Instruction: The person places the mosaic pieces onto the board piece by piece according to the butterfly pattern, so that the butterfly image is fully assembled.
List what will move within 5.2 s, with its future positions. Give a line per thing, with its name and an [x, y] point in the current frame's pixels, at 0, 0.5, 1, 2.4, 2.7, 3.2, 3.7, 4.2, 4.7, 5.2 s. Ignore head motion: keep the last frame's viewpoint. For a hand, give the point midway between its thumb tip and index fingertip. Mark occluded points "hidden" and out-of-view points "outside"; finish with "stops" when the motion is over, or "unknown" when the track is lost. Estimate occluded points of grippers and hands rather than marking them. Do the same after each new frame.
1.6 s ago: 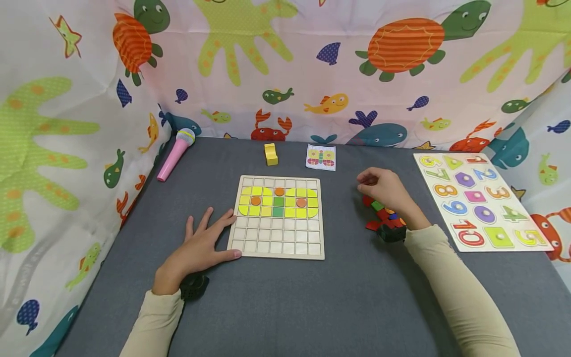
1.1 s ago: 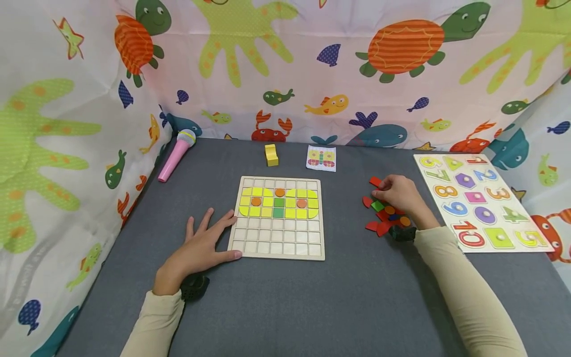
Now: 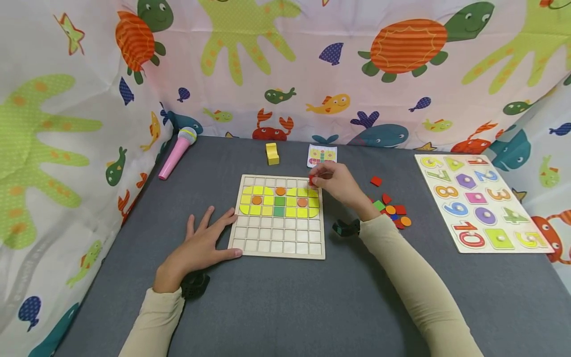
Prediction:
red quarter-circle tile: [312, 181] [258, 203] [244, 219] stops
red square tile: [377, 181] [377, 181] [377, 181] [377, 181] [377, 181] [377, 181] [377, 181] [375, 180] [371, 179] [342, 184]
right hand: [313, 179] [261, 203] [247, 216] [248, 220] [249, 222] [309, 188] [373, 171] [373, 179] [373, 176] [344, 181]

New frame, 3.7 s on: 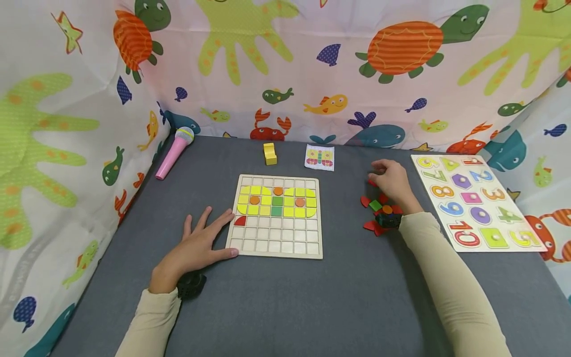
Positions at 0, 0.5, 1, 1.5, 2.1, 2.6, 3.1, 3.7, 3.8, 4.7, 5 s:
red square tile: [372, 182] [372, 180] [368, 179] [339, 184] [293, 203] [259, 216] [252, 222] stops
right hand: [370, 171] [370, 179] [370, 176] [341, 181] [295, 200] [262, 213] [255, 217] [269, 210] [280, 206] [376, 199] [379, 210]

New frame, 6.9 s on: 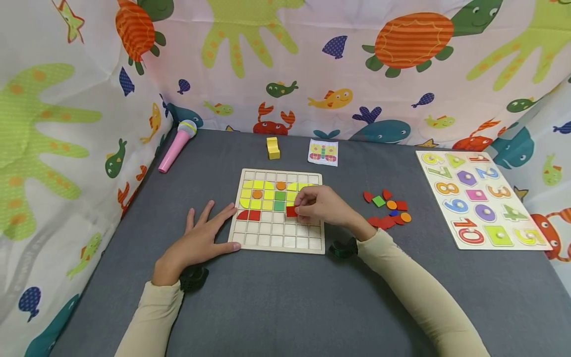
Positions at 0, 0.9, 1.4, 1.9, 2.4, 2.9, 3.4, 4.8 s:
red square tile: [292, 211] [265, 216] stops
green square tile: [379, 201] [379, 201] [379, 201] [379, 201] [379, 201] [379, 200] [380, 201] [291, 210]
right hand: [298, 210] [270, 214] [269, 217] [304, 200] [356, 190] [379, 200] [380, 201] [297, 207]

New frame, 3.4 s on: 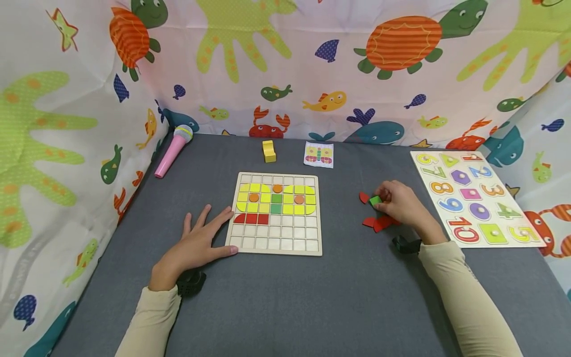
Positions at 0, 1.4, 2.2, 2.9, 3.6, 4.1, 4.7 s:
green square tile: [376, 201] [287, 212] [275, 219] stops
right hand: [375, 201] [293, 210] [279, 218] [304, 210] [361, 190] [384, 211] [383, 221]

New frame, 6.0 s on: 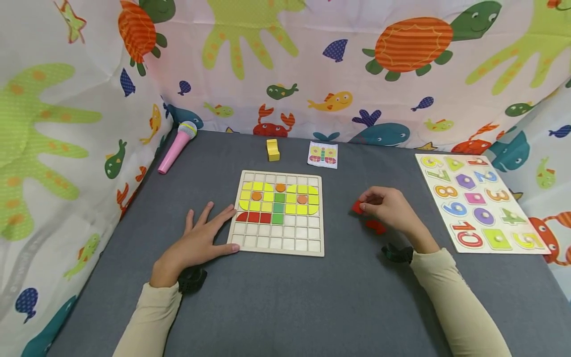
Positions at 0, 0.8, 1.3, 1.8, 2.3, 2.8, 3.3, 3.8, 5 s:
red square tile: [358, 207] [296, 216] [289, 219] stops
red square tile: [401, 209] [401, 209] [401, 209] [401, 209] [401, 209] [401, 209] [401, 209] [400, 207] [368, 203]
right hand: [361, 204] [300, 213] [290, 216] [292, 218] [326, 206] [391, 195] [402, 204] [400, 208] [372, 201]

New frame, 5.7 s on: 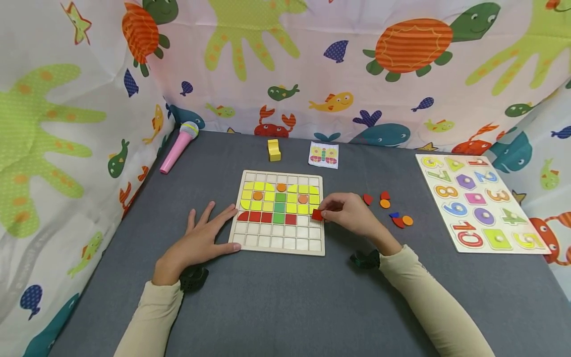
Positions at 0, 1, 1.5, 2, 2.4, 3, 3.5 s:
red square tile: [318, 215] [302, 220] stops
right hand: [322, 212] [305, 220] [325, 208] [364, 196] stops

